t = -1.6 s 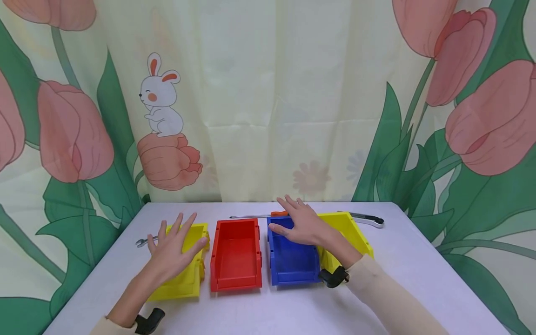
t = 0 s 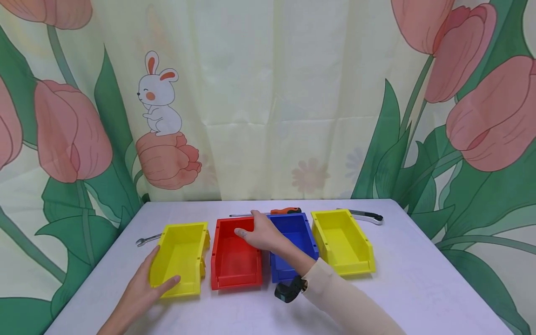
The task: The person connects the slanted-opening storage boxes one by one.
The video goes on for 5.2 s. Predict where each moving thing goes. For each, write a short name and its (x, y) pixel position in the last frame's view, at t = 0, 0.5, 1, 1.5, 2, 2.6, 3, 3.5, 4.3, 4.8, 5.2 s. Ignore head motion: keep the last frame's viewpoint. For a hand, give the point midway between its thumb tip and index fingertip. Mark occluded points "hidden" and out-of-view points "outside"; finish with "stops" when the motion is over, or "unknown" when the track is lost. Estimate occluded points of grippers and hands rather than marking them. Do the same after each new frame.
red storage bin: (237, 252) (237, 252) (237, 253) (237, 252) (237, 252) (231, 240) stops
right hand: (247, 223) (248, 229) (255, 232) (255, 231) (253, 232) (249, 222) (245, 220) stops

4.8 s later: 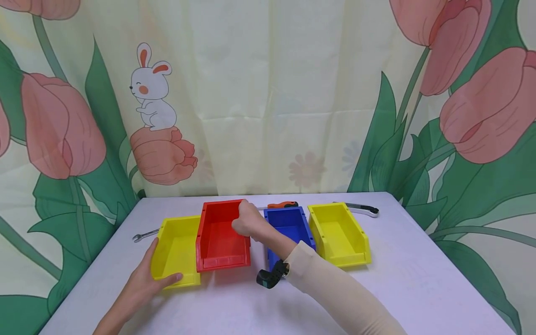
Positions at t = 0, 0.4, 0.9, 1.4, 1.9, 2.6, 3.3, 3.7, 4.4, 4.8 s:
right hand: (240, 219) (240, 215) (236, 209) (206, 222) (201, 228) (200, 230) (200, 232) stops

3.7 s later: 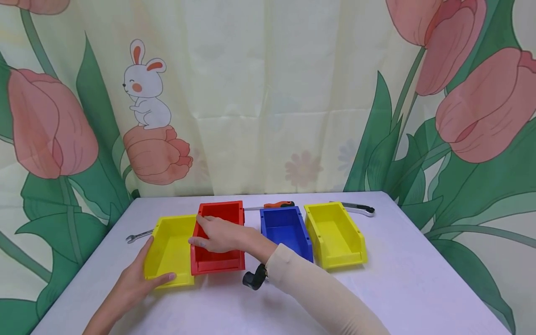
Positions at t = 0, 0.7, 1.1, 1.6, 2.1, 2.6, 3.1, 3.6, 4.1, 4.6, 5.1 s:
right hand: (195, 233) (195, 234) (195, 235) (195, 235) (196, 236) (195, 236) (196, 236) (195, 236) (195, 236) (197, 241) (197, 244)

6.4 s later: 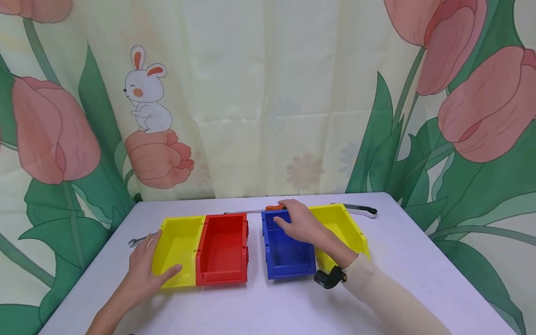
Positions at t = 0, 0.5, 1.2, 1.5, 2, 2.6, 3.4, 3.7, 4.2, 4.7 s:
blue storage bin: (288, 243) (288, 243) (289, 244) (288, 244) (288, 244) (286, 238) (274, 231) (273, 231) stops
left hand: (173, 250) (227, 258) (234, 272) (233, 267) (222, 261) (217, 257) (214, 258) unknown
right hand: (277, 213) (293, 221) (301, 225) (300, 226) (302, 224) (302, 215) (292, 210) stops

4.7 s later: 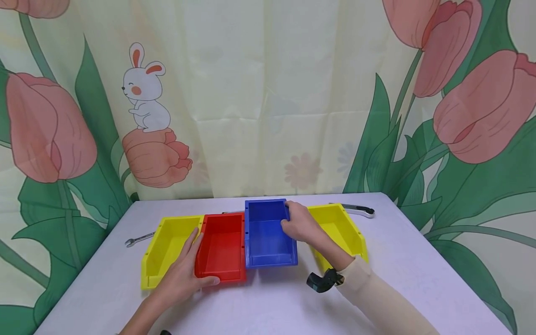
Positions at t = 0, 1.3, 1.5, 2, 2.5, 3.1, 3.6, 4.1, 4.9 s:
right hand: (287, 211) (254, 218) (251, 218) (250, 220) stops

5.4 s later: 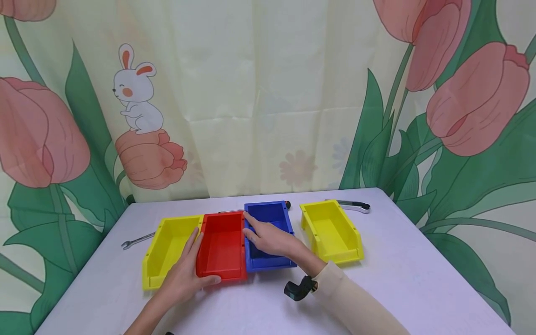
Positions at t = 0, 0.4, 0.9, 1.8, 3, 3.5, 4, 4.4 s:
right hand: (244, 222) (245, 223) (245, 224) (246, 229) (251, 228) (331, 207) (350, 222) (351, 223)

